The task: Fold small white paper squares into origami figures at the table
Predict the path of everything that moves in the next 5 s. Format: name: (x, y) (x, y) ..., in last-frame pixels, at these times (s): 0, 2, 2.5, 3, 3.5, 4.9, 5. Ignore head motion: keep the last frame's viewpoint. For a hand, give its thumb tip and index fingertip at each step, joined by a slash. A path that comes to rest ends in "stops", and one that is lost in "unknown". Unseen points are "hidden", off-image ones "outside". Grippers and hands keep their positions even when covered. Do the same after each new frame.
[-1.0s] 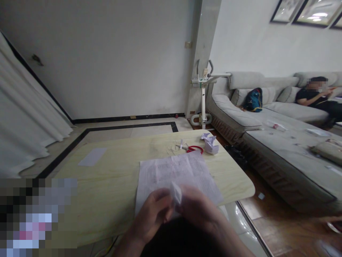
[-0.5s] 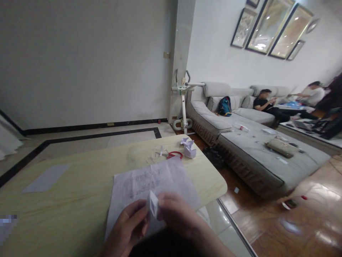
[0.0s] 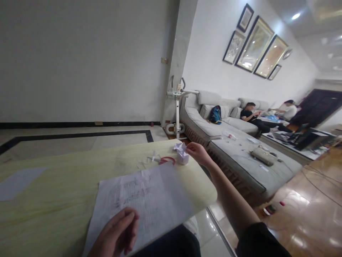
white origami figure: (183, 158) (181, 160) (182, 163) (180, 165) (180, 165) (141, 219) (142, 219)
right hand: (185, 150)/(186, 152) (182, 160)/(182, 162) (186, 159)/(186, 160) (180, 164)/(181, 160) (182, 164)/(185, 161) (159, 221)/(161, 224) (159, 220)/(161, 223)

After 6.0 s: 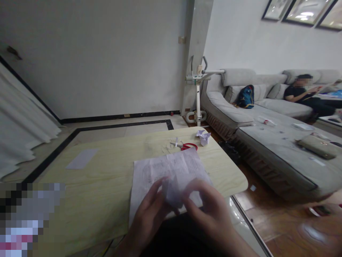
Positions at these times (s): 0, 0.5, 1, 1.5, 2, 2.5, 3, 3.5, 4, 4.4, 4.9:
right hand: (185, 195)/(185, 200) (188, 196)/(187, 201) (188, 198)/(186, 204) (186, 196)/(182, 199) (186, 195)/(182, 200) (187, 194)/(186, 201) (186, 191)/(186, 199) (186, 193)/(184, 199) (187, 194)/(185, 200) (184, 198)/(181, 197) (181, 197)/(180, 196)

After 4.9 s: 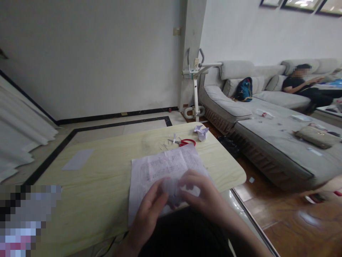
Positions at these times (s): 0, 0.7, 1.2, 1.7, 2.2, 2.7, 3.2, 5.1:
white origami figure: (172, 189) (169, 189) (169, 191) (171, 193) (170, 186) (170, 187) (176, 184) (207, 139)
left hand: (168, 190)/(169, 179) (163, 188)/(165, 174) (166, 189)/(169, 174) (171, 197)/(173, 176) (165, 185)/(168, 174) (163, 184)/(168, 179) (168, 185)/(170, 177) unknown
right hand: (179, 193)/(177, 192) (175, 194)/(171, 188) (179, 188)/(176, 187) (178, 192)/(176, 189) (182, 184)/(183, 186) (173, 197)/(171, 182) (178, 189)/(178, 177) (209, 145)/(205, 140)

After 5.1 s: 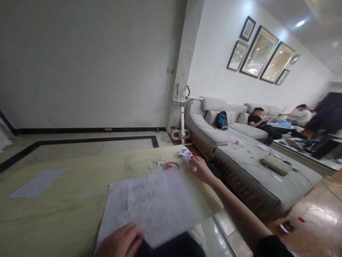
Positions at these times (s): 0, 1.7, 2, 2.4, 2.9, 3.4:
small white paper square: hidden outside outside (9, 236) (114, 222) (138, 227)

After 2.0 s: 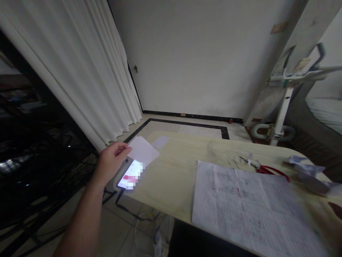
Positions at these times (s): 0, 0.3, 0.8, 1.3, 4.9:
small white paper square: (143, 151) (159, 165) (220, 197) (242, 219) (140, 167)
small white paper square: (160, 142) (160, 142) (160, 142) (160, 142) (145, 136)
left hand: (132, 148)/(129, 148) (153, 158)/(152, 160) (198, 192)/(196, 192) (222, 214)/(220, 198) (145, 135)/(143, 133)

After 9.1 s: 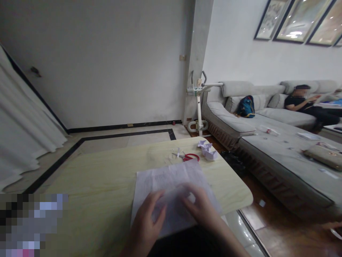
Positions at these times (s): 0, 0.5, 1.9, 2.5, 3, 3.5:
small white paper square: (171, 198) (171, 203) (130, 170) (117, 167) (115, 166) (117, 168)
left hand: (162, 204)/(164, 194) (164, 209)/(169, 198) (120, 167)/(121, 164) (114, 170)/(109, 170) (112, 169)/(107, 167) (107, 166)/(105, 167)
right hand: (182, 199)/(178, 190) (183, 202)/(178, 189) (183, 199)/(178, 186) (185, 203)/(176, 196) (182, 205)/(173, 197) (181, 203)/(173, 196)

